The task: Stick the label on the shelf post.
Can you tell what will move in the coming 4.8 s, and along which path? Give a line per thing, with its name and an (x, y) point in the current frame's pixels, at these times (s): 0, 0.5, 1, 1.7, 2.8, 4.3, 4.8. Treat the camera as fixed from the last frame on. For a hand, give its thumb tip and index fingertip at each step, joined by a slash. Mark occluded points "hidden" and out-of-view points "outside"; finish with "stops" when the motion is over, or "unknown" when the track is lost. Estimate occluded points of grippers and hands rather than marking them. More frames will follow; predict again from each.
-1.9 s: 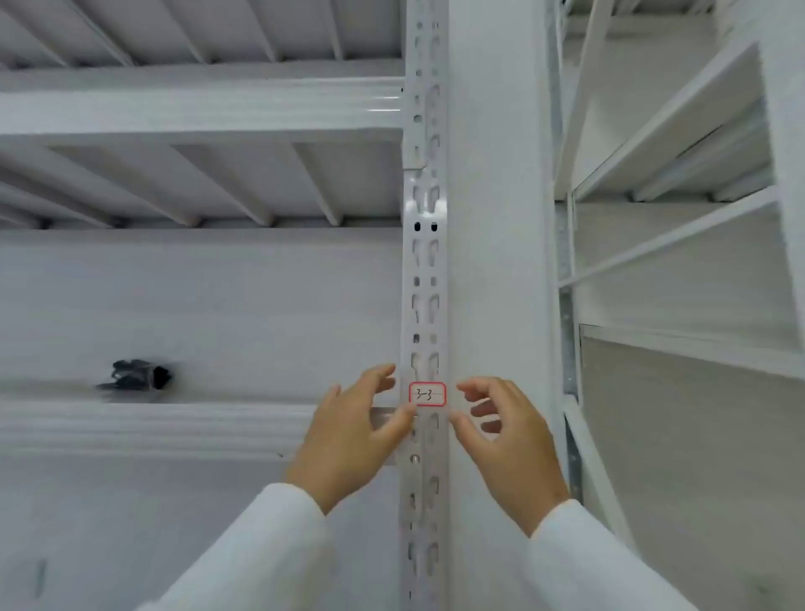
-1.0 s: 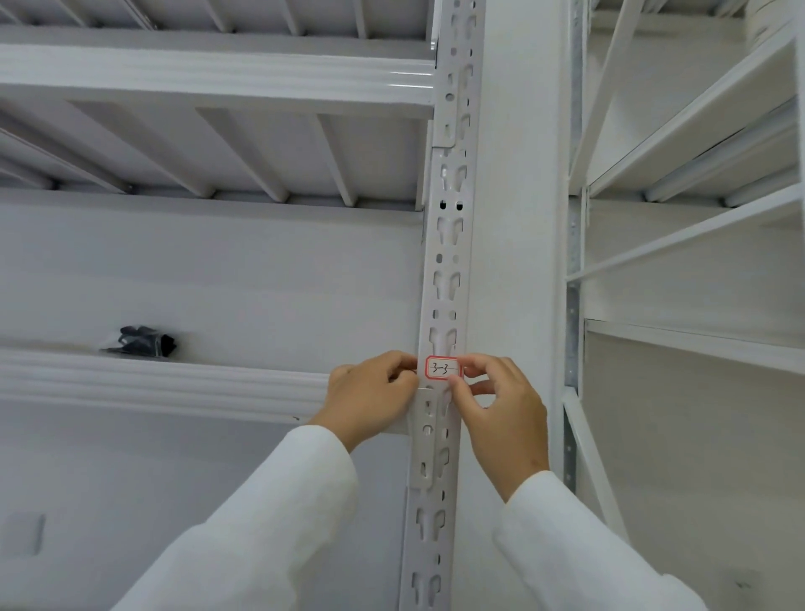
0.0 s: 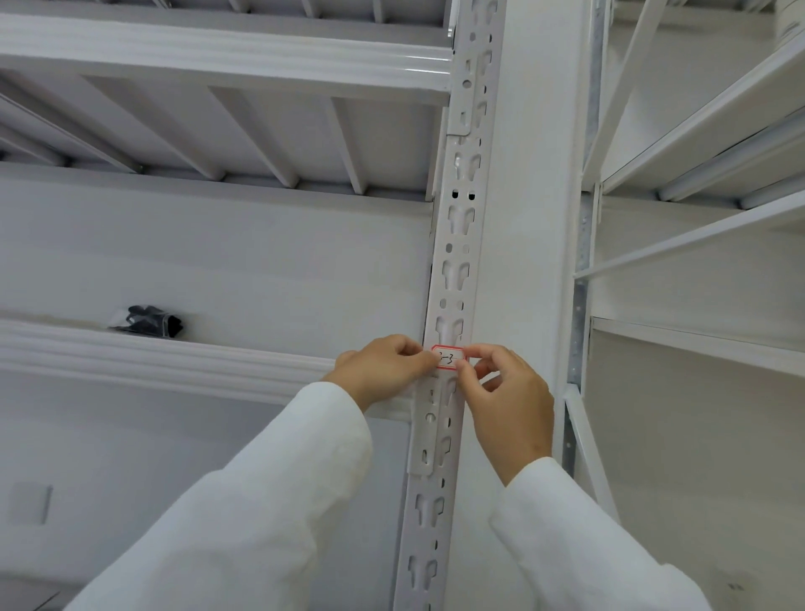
left hand: (440, 351)/(430, 362) (451, 369)/(430, 361) (452, 368)/(430, 360) (449, 366)/(429, 357) (433, 368)/(431, 354) stops
right hand: (459, 356)/(458, 354) (457, 359)/(459, 346) (463, 363)/(461, 366) (465, 350)/(466, 353) (437, 356)/(448, 341) (447, 355)/(456, 358) (450, 348)/(450, 352)

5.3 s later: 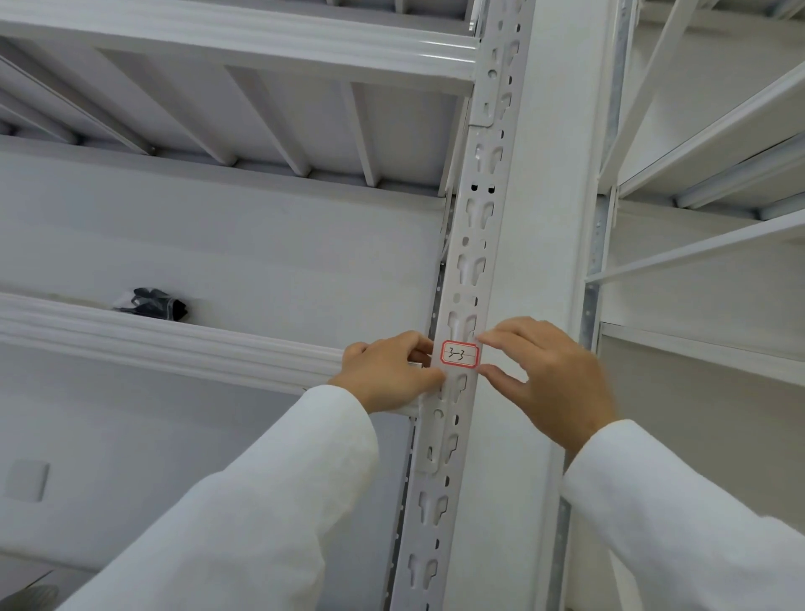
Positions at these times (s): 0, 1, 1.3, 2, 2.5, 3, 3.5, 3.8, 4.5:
right hand: (480, 362)/(480, 339) (469, 348)/(483, 349) (472, 344)/(474, 340) (469, 356)/(464, 338) (454, 348)/(449, 341) (449, 340)/(451, 346) stops

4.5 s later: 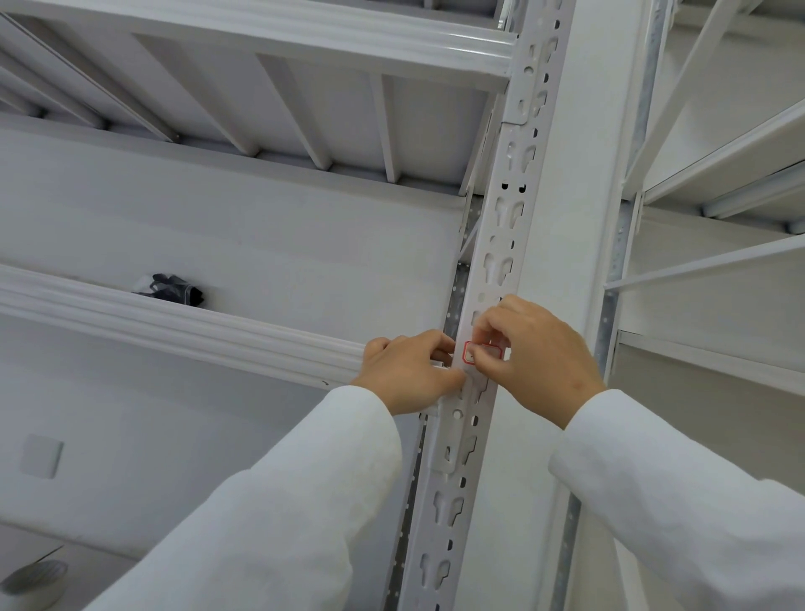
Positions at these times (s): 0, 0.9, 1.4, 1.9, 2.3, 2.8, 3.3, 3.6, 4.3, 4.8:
right hand: (471, 343)/(475, 344) (472, 344)/(484, 345) (477, 341)/(487, 342) (474, 339)/(474, 329) (477, 341)/(481, 345) (476, 316)/(471, 324) (472, 343)/(473, 341) (476, 337)/(477, 344) (470, 340)/(472, 336) (478, 342)/(479, 346)

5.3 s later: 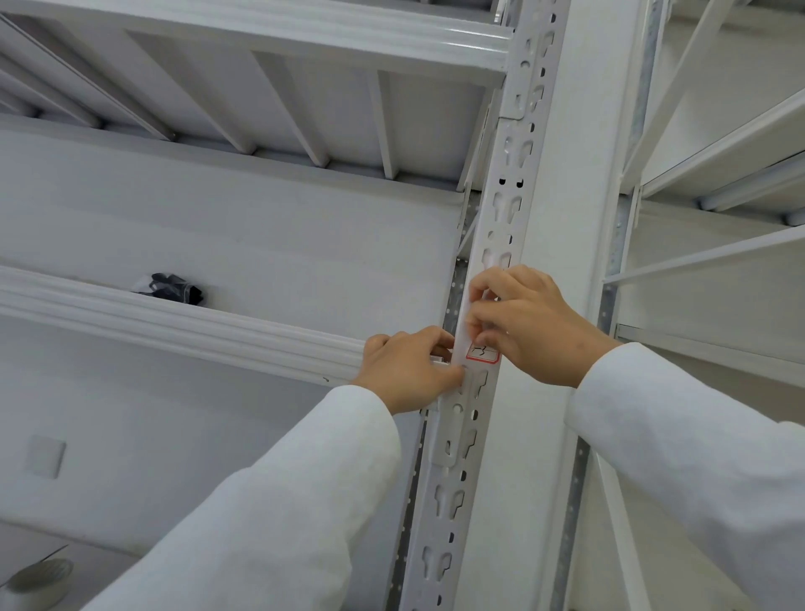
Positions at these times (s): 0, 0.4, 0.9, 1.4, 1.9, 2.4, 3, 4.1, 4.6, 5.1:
right hand: (479, 335)/(476, 337) (478, 334)/(476, 334) (481, 335)/(479, 334) (485, 333)/(482, 337) (484, 334)/(464, 313) (489, 339)/(485, 338) (489, 333)/(485, 332) (474, 368)/(499, 348) (492, 344)/(491, 350) (499, 348)/(496, 351)

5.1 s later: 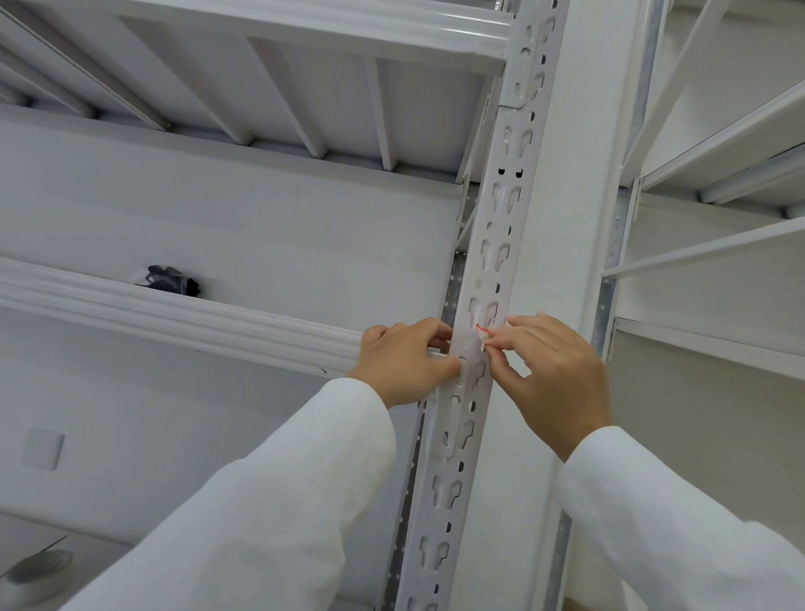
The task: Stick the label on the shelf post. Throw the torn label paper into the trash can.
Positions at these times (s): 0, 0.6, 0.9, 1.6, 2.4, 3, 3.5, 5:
red-bordered label marked 3-3: (482, 334) (490, 337) (492, 336) (514, 314) (250, 453) (136, 546) outside hidden
left hand: (461, 351)/(460, 334) (460, 350)/(460, 334) (461, 350)/(461, 333) (460, 346)/(462, 331) (250, 435)/(252, 453) (116, 538)/(125, 540) outside outside
right hand: (498, 339)/(495, 342) (499, 343)/(498, 349) (501, 345)/(498, 346) (524, 311)/(523, 321) (250, 446)/(250, 455) (139, 546)/(127, 555) outside outside

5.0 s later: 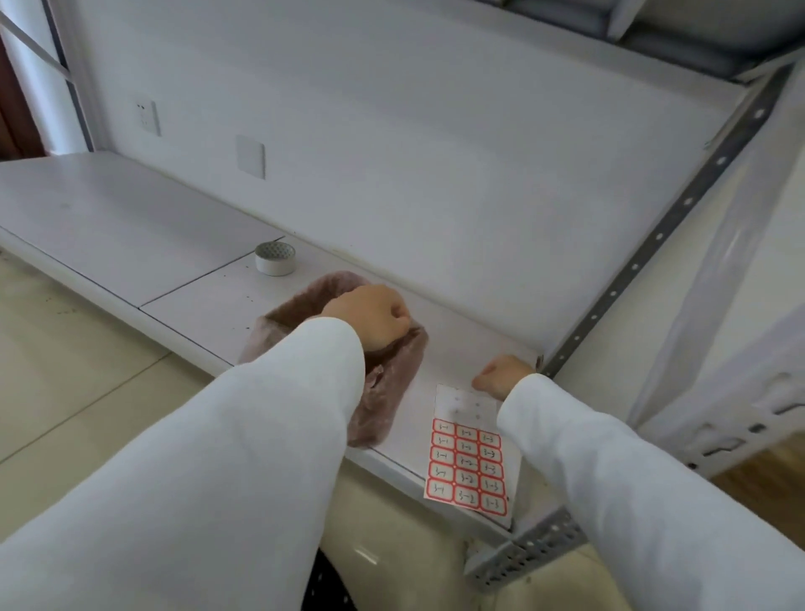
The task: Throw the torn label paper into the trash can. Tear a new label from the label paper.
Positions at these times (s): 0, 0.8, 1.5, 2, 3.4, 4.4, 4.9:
sheet of red-bordered labels: (469, 454) (464, 453) (467, 348) (419, 313) (486, 335) (481, 352) (486, 374)
red-bordered label marked 3-1: (444, 427) (444, 427) (440, 342) (391, 321) (457, 297) (480, 315) (488, 316)
left hand: (405, 320)/(407, 331) (386, 294)/(394, 302) (364, 285)/(369, 294) (385, 289)/(375, 273) (457, 296)/(451, 272) (478, 306)/(478, 285) (483, 316)/(489, 297)
right hand: (472, 383)/(482, 385) (453, 439)/(487, 429) (493, 317)/(481, 331) (446, 279)/(440, 291) (451, 293)/(444, 276) (477, 307)/(478, 304) (490, 316)/(488, 321)

